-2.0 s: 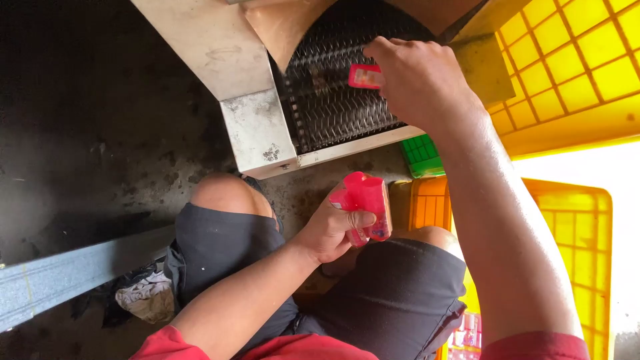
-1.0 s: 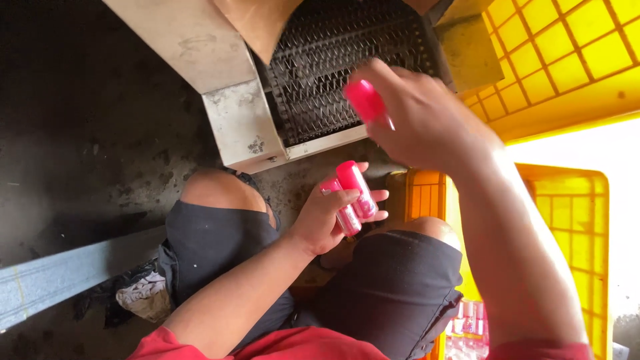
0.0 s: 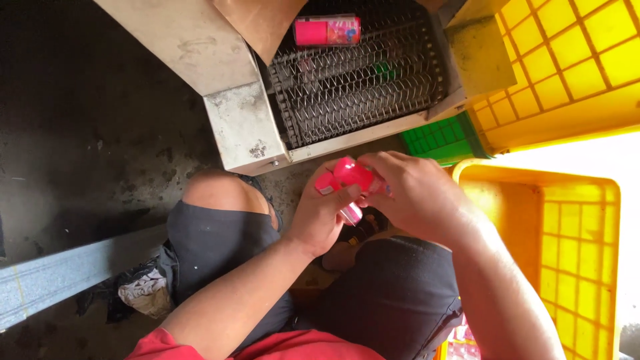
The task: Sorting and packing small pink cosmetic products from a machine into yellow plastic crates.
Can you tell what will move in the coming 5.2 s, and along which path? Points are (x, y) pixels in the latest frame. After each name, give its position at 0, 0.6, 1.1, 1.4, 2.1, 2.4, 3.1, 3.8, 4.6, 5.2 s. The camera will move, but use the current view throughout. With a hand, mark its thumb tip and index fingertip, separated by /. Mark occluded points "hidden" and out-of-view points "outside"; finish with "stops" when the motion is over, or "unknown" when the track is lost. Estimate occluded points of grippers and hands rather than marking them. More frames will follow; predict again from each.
small pink bottle: (360, 177) (368, 61) (359, 2) (359, 2) hidden hidden hidden hidden hidden hidden
small pink bottle: (338, 197) (356, 183) (355, 181) (353, 178) (342, 63) (348, 38) hidden hidden hidden hidden
left hand: (355, 190)/(354, 166) (363, 196)/(343, 153) (365, 199)/(346, 162) (361, 188)/(339, 162) (366, 195)/(353, 162) (371, 204)/(364, 175) (524, 328)/(514, 304) (474, 357)/(469, 327) (475, 337)/(453, 305) (489, 340)/(465, 309)
right hand: (370, 201)/(363, 166) (390, 65)/(391, 59) (357, 218)/(360, 161) (361, 207)/(360, 165) (376, 77)/(356, 43) (490, 194)/(478, 173) (538, 355)/(546, 339) (496, 326)/(520, 318) (499, 330)/(514, 321) (494, 337)/(502, 319)

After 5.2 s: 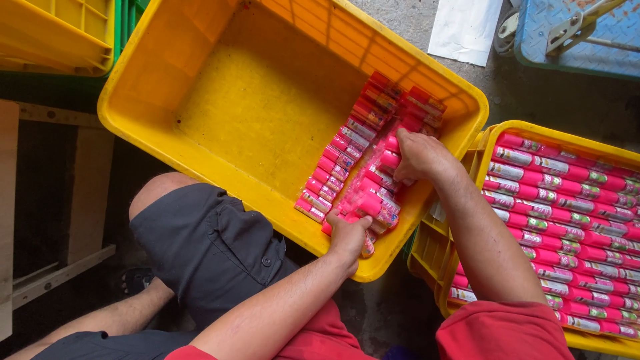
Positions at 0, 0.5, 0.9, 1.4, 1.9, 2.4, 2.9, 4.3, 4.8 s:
small pink bottle: hidden hidden (390, 146) (375, 193) (344, 233) outside outside outside outside
small pink bottle: hidden hidden (386, 164) (371, 208) (339, 250) outside outside outside outside
left hand: (374, 218)/(340, 209) (368, 214)/(342, 212) (366, 207)/(343, 210) (368, 213)/(342, 212) (342, 265)/(333, 228) outside outside outside outside
right hand: (404, 186)/(404, 151) (403, 176)/(400, 148) (399, 185)/(396, 148) (372, 241)/(372, 195) (341, 284)/(343, 213) outside outside outside outside

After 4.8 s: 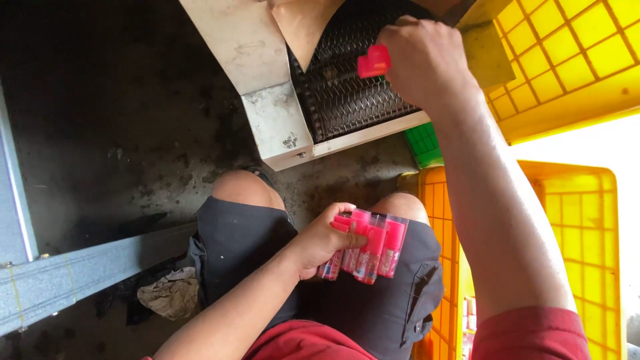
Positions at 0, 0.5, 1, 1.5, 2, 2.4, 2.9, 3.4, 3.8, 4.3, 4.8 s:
small pink bottle: (381, 56) (370, 27) hidden hidden hidden hidden hidden hidden hidden hidden hidden
small pink bottle: (371, 68) (347, 74) (346, 58) hidden hidden hidden hidden hidden hidden hidden hidden
small pink bottle: (392, 247) (391, 248) (389, 248) (393, 245) (415, 181) (387, 68) (387, 48) hidden hidden hidden hidden
small pink bottle: (370, 253) (370, 254) (367, 255) (368, 259) (364, 255) (362, 254) (361, 254) (386, 246) (418, 207) (438, 98) (412, 39)
small pink bottle: hidden hidden hidden hidden hidden hidden hidden hidden (401, 201) (413, 91) (400, 37)
small pink bottle: hidden hidden hidden hidden hidden hidden hidden (358, 244) (366, 212) (369, 194) (378, 192)
small pink bottle: (334, 249) (334, 250) (329, 252) (331, 258) (329, 256) (327, 256) (325, 258) (337, 262) (346, 230) (352, 209) (357, 205)
left hand: (365, 241)/(360, 212) (366, 241)/(360, 214) (369, 244)/(353, 211) (358, 245)/(355, 217) (354, 242)/(353, 218) (352, 240)/(352, 218) (350, 240)/(352, 219) (360, 251)/(361, 215) (372, 208)/(367, 176) (372, 189)/(372, 166) (378, 193)/(383, 164)
right hand: (398, 60)/(396, 53) (370, 83)/(361, 61) (413, 204)/(417, 157) (383, 268)/(407, 224) (422, 204)/(442, 161) (408, 71)/(393, 44) (388, 252)/(391, 215) (382, 270)/(388, 225) (386, 232)/(395, 207) (420, 131)/(444, 118) (424, 59)/(422, 37)

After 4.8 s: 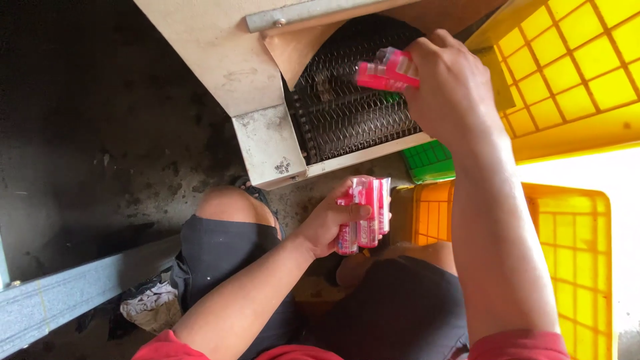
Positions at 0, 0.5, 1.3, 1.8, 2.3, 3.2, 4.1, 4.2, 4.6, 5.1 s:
small pink bottle: (402, 65) (371, 36) hidden hidden hidden hidden hidden hidden hidden hidden
small pink bottle: (385, 78) (359, 83) (382, 79) (382, 79) hidden hidden hidden hidden hidden hidden
small pink bottle: (382, 205) (376, 203) (379, 195) (408, 154) (431, 129) (385, 53) hidden hidden hidden hidden
small pink bottle: hidden hidden hidden hidden (374, 190) (354, 178) (367, 105) (371, 97) (355, 89) (350, 42)
small pink bottle: (367, 212) (362, 210) (359, 204) (382, 182) (389, 208) (375, 200) (368, 200) (370, 202) (373, 203) (365, 174)
small pink bottle: (346, 225) (343, 222) (337, 219) (359, 199) (362, 223) (350, 217) (351, 221) (352, 223) (354, 223) (350, 210)
left hand: (366, 214)/(373, 183) (361, 209)/(368, 185) (346, 203)/(374, 179) (372, 170)/(380, 150) (384, 211)/(386, 178) (364, 203)/(367, 167) (367, 205)/(361, 166) (368, 207)/(363, 169) (374, 209)/(370, 177) (361, 193)/(356, 165)
right hand: (414, 84)/(412, 64) (374, 108)/(371, 74) (392, 122)/(388, 95) (402, 181)/(411, 151) (432, 150)/(434, 130) (410, 120)/(398, 106) (389, 121)/(377, 97) (394, 113)/(380, 92) (390, 102)/(366, 77) (369, 205)/(378, 171)

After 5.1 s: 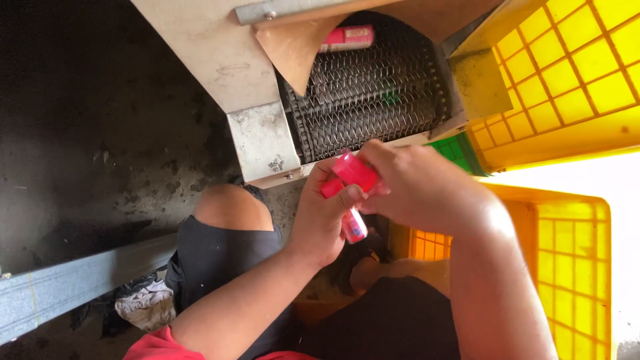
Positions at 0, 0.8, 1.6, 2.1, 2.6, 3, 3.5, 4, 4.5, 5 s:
small pink bottle: (359, 174) (374, 67) hidden hidden hidden hidden hidden hidden hidden hidden
small pink bottle: (345, 210) (366, 202) (344, 105) (422, 71) hidden hidden hidden hidden hidden hidden
bunch of small pink bottles: hidden hidden hidden hidden hidden hidden (438, 294) (446, 293) (460, 290) (561, 309)
left hand: (355, 193)/(350, 165) (369, 211)/(355, 179) (368, 201)/(346, 169) (406, 227)/(409, 205) (561, 333)/(561, 312) (469, 324)/(445, 300) (441, 304)/(422, 287) (451, 293)/(433, 281) (469, 291)/(450, 283) (576, 324)/(571, 306)
right hand: (364, 205)/(373, 171) (395, 129)/(388, 101) (366, 122)/(359, 102) (574, 253)/(579, 234) (529, 351)/(534, 338) (488, 317)/(488, 308) (451, 299)/(452, 294) (445, 307)/(447, 293) (466, 303)/(466, 291) (577, 343)/(581, 320)

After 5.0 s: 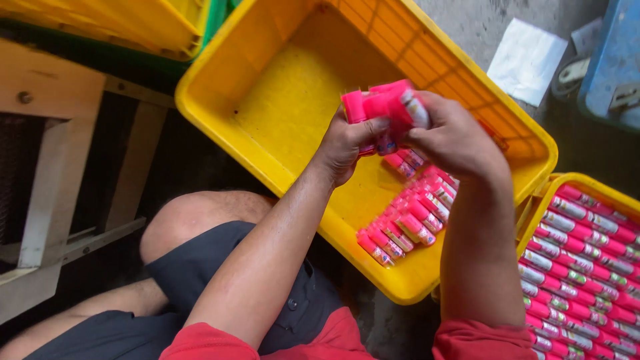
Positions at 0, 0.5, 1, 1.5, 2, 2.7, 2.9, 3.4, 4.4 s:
small pink bottle: (410, 108) (107, 202) outside outside outside outside hidden hidden hidden
bunch of small pink bottles: (368, 122) (98, 233) outside outside outside outside outside outside outside
left hand: (389, 124)/(381, 102) (107, 248)/(105, 179) outside outside outside outside outside outside outside
right hand: (404, 146)/(392, 113) (155, 239)/(116, 193) outside outside outside outside outside outside outside

